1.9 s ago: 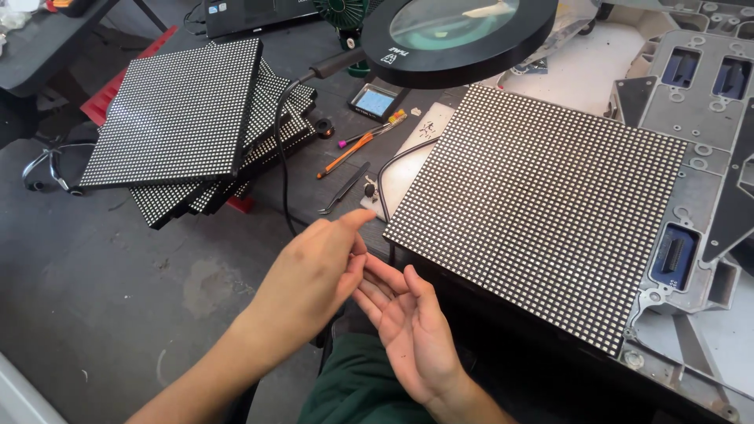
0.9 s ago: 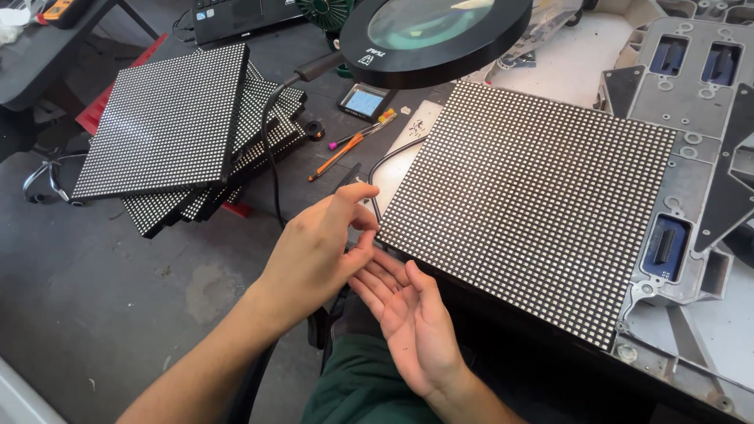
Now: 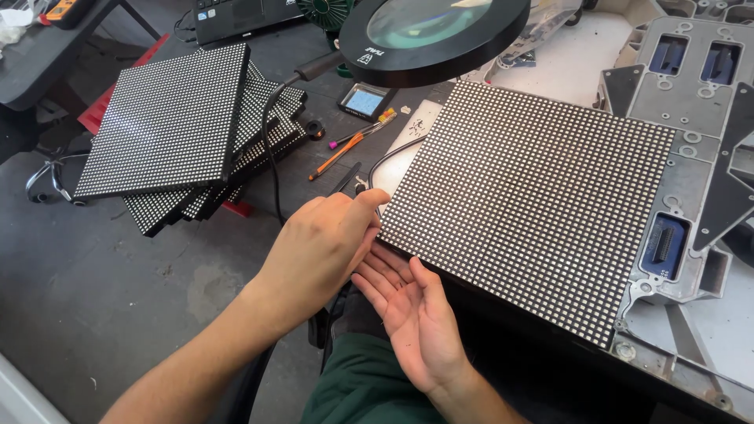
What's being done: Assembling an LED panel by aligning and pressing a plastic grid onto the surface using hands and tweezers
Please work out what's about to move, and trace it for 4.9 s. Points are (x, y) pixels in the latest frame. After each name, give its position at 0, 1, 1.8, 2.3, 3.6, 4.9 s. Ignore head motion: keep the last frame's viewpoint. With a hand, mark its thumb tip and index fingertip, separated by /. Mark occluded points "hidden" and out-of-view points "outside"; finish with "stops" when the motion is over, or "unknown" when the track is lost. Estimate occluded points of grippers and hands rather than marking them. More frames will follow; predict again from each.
left hand: (370, 223)/(383, 200) (363, 236)/(375, 208) (375, 279)/(363, 273) (373, 287)/(371, 303) (392, 298)/(367, 296) (382, 210)/(389, 184)
right hand: (415, 259)/(373, 240) (414, 256)/(373, 241) (414, 258)/(370, 242) (417, 259)/(363, 244) (434, 258)/(362, 241) (368, 298)/(384, 258)

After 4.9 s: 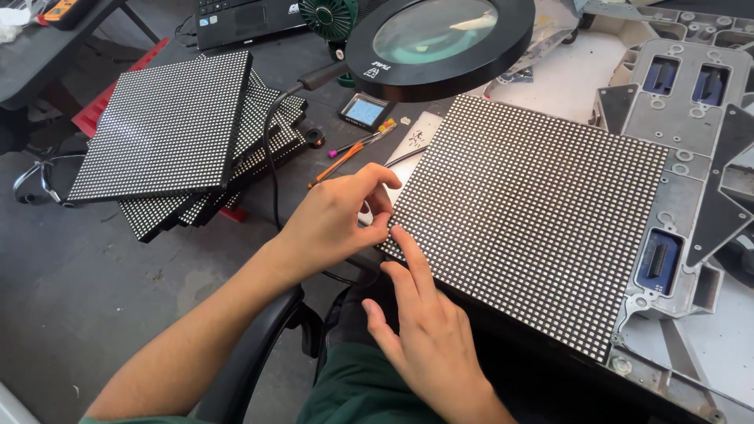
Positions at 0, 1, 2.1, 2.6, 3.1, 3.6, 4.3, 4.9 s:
left hand: (384, 218)/(391, 192) (374, 218)/(405, 189) (409, 138)/(403, 137) (407, 130)/(402, 135) (404, 135)/(400, 133) (401, 138)/(403, 142) (411, 162)/(409, 163) (399, 166)/(399, 174)
right hand: (368, 306)/(385, 266) (367, 309)/(381, 273) (370, 298)/(379, 280) stops

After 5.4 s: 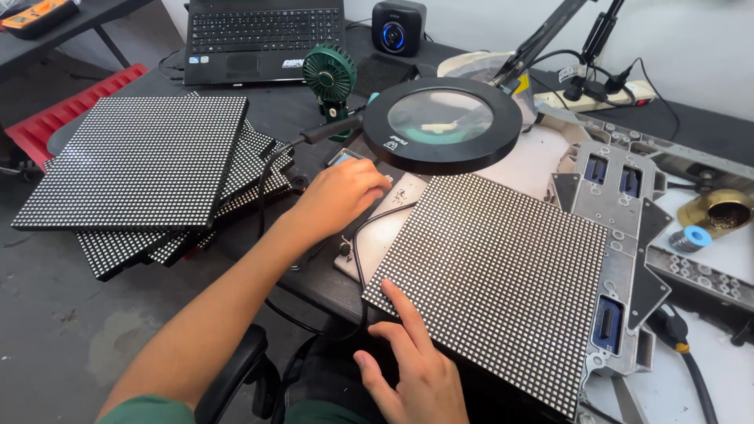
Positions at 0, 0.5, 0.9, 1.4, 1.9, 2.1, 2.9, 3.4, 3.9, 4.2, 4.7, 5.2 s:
tiny black screw: hidden hidden hidden hidden (396, 218) (402, 236) (400, 244) hidden hidden hidden hidden hidden
left hand: (379, 191)/(385, 189) (388, 199)/(391, 201) (392, 197)/(390, 198) (385, 193)/(387, 193) (384, 219)/(390, 220) (391, 234)/(393, 237) (385, 241)/(384, 245) (377, 195)/(378, 198) (396, 194)/(391, 196) (385, 197)/(384, 199) (390, 194)/(385, 198) (387, 190)/(379, 197)

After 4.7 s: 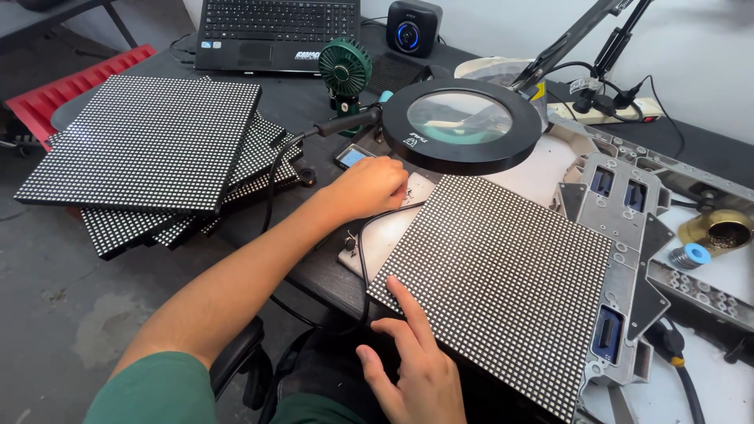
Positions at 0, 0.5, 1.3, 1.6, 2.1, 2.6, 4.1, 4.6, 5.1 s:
left hand: (396, 194)/(391, 197) (395, 190)/(386, 195) (436, 228)/(431, 230) (433, 228)/(429, 231) (433, 234)/(428, 237) (385, 195)/(386, 198) (458, 246)/(455, 247) (459, 250)/(451, 249) (400, 169)/(403, 162)

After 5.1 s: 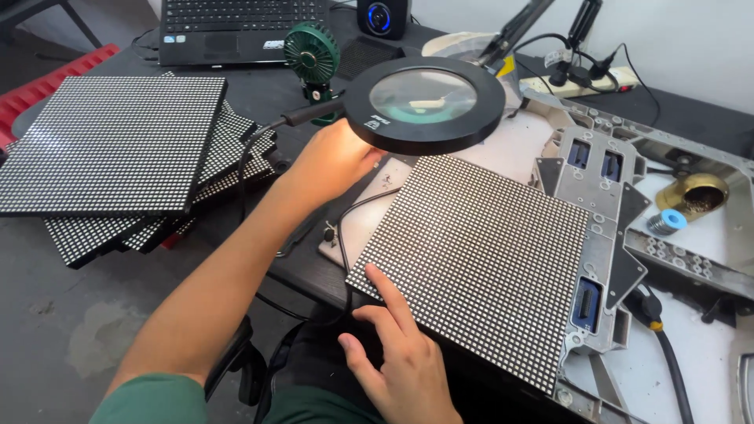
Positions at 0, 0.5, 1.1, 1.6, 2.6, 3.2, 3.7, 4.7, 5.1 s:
left hand: (378, 152)/(380, 144) (383, 167)/(385, 170) (377, 154)/(369, 152) (471, 230)/(460, 225) (462, 237)/(460, 239) (372, 158)/(376, 155) (385, 175)/(384, 174) (380, 168)/(376, 169) (367, 166)/(366, 164)

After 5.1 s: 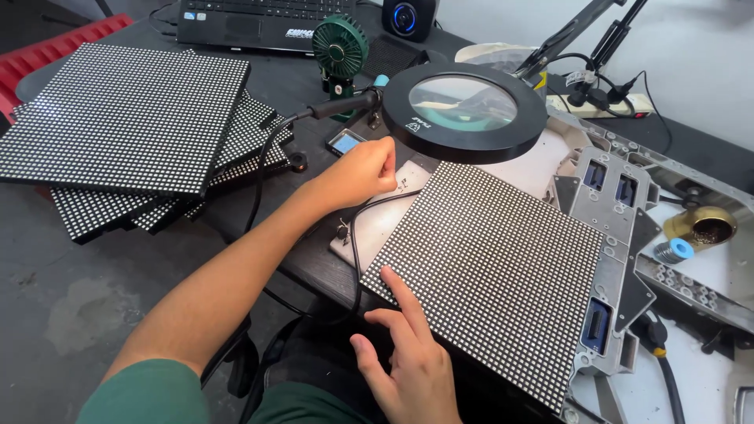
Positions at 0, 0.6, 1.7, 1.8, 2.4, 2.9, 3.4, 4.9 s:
tiny black screw: hidden (396, 168) (403, 226) (409, 233) (422, 244) (422, 247) hidden hidden
left hand: (383, 175)/(383, 173) (387, 178)/(393, 166) (399, 224)/(386, 210) (406, 231)/(392, 218) (420, 241)/(411, 235) (417, 244)/(419, 229) (377, 174)/(380, 177) (436, 228)/(434, 218)
right hand: (356, 340)/(367, 326) (354, 342)/(364, 327) (354, 341)/(365, 323) (354, 341)/(365, 323) (353, 343)/(364, 321) (351, 343)/(362, 325) (349, 340)/(358, 327) (387, 345)/(374, 332)

